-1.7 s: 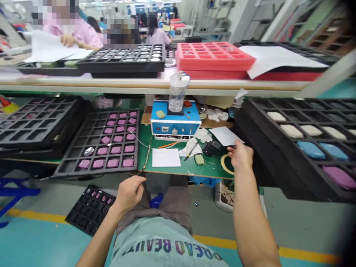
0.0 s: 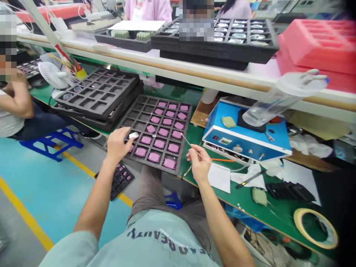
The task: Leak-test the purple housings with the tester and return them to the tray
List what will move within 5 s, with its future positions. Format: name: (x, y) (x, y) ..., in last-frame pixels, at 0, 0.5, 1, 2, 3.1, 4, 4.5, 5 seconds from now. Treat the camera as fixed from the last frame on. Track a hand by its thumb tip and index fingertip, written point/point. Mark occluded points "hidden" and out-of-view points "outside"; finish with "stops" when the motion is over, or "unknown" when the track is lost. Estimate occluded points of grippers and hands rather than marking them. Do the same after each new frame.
clear tester hose with nozzle: (209, 159) (210, 169) (206, 165) (184, 158) (186, 151) (197, 156) (196, 159) (196, 148)
purple housing: (133, 136) (133, 136) (133, 136) (135, 129) (151, 128) (164, 138) (168, 138) (168, 136)
right hand: (190, 151)/(190, 148) (194, 160)/(192, 155) (194, 158)/(188, 156) (156, 137)/(156, 139) (157, 129)/(158, 131) (166, 140)/(171, 139) (205, 155)/(212, 155) (217, 147)/(213, 150)

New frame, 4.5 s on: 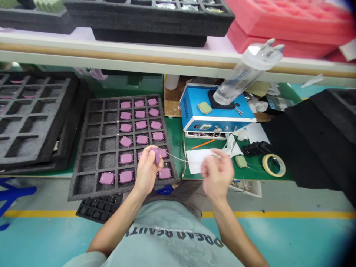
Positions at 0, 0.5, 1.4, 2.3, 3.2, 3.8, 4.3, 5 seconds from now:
clear tester hose with nozzle: (192, 162) (191, 153) (190, 150) (192, 145) (192, 145) (192, 145) stops
purple housing: (155, 155) (153, 150) (150, 143) (154, 144) (154, 144) (151, 143) stops
right hand: (201, 156)/(205, 152) (214, 148)/(209, 150) (164, 143)/(163, 139) (167, 142)/(165, 140) (167, 142)/(164, 141) (164, 140)/(161, 140) (164, 137)/(159, 137) (163, 139)/(159, 137)

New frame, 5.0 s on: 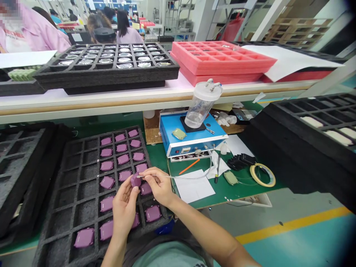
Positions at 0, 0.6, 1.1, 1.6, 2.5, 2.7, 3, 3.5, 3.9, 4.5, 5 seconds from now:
clear tester hose with nozzle: (179, 177) (179, 182) (182, 180) (182, 180) (182, 181) (184, 181) (183, 180) (183, 182) (182, 189) (185, 183) (147, 185)
purple housing: (136, 180) (139, 184) (138, 183) (139, 183) (138, 183) (139, 183) (139, 183) (140, 183) (108, 192) (98, 218) (98, 218)
left hand: (138, 185)/(134, 176) (139, 190)/(137, 178) (139, 189)/(136, 178) (139, 189)/(136, 178) (139, 189)/(136, 178) (140, 189)/(137, 179) (140, 188)/(136, 177) (140, 191)/(137, 180) (100, 206)/(104, 196) (54, 243)/(56, 227) (10, 234)/(21, 221)
right hand: (146, 177)/(141, 176) (148, 181)/(144, 180) (147, 179)/(143, 179) (148, 178)/(143, 178) (147, 179)/(144, 179) (148, 179)/(144, 180) (148, 179)/(144, 178) (148, 182)/(144, 182) (151, 183)/(149, 183) (148, 181)/(149, 181) (145, 183)/(146, 181)

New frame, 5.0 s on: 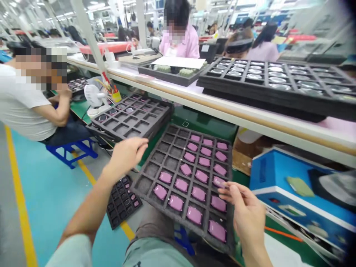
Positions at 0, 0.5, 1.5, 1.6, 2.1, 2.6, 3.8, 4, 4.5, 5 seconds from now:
clear tester hose with nozzle: (229, 188) (223, 189) (275, 219) (275, 218) (272, 216) (272, 215) (272, 212) (274, 213) stops

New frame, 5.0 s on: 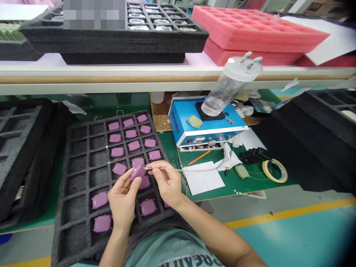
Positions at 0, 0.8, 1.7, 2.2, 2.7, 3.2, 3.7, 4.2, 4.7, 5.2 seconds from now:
clear tester hose with nozzle: (189, 170) (189, 171) (194, 181) (178, 180) (188, 179) (197, 179) (193, 176) (193, 176) (192, 172) (196, 169)
purple housing: (139, 172) (138, 173) (101, 180) stops
purple housing: hidden hidden hidden hidden (28, 178) (147, 170) (148, 171) (148, 171) (145, 170) (145, 167)
left hand: (140, 177)/(134, 169) (140, 177)/(134, 168) (67, 200)/(71, 183) outside (22, 179)/(23, 159) (148, 175)/(142, 169) (151, 177)/(145, 168) (151, 177)/(145, 168) (150, 175)/(143, 167) (149, 172)/(140, 163)
right hand: (154, 170)/(150, 169) (155, 170)/(150, 169) (159, 176)/(158, 174) (153, 180)/(156, 177) (160, 175)/(160, 173) (164, 172)/(162, 169) (164, 170)/(161, 168) (164, 169)/(162, 168) (162, 167)/(159, 166) (162, 164)/(158, 162)

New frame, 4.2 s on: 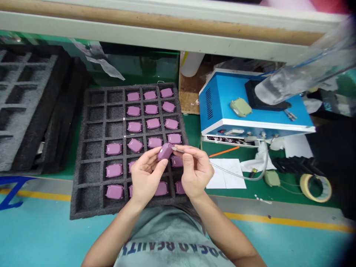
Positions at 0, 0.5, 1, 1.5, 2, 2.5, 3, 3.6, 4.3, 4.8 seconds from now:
clear tester hose with nozzle: (225, 171) (225, 166) (228, 163) (227, 163) (227, 165) (227, 165) (227, 165) (230, 167) (230, 180) (207, 172)
purple housing: (165, 152) (160, 150) (158, 146) (158, 147) (160, 148) (160, 149) (160, 149) (161, 149) (118, 134) (116, 135)
left hand: (169, 159)/(162, 148) (168, 157)/(160, 146) (167, 153)/(158, 141) (167, 154)/(158, 143) (167, 156)/(160, 145) (167, 157)/(159, 146) (167, 157)/(160, 145) (169, 157)/(160, 146) (104, 137)/(110, 127) unknown
right hand: (187, 155)/(184, 152) (186, 152)/(181, 149) (187, 148)/(181, 144) (186, 148)/(180, 145) (184, 150)/(181, 146) (184, 150)/(180, 147) (185, 149)/(180, 147) (185, 150)/(180, 147) (182, 160)/(179, 156) (176, 162)/(176, 159)

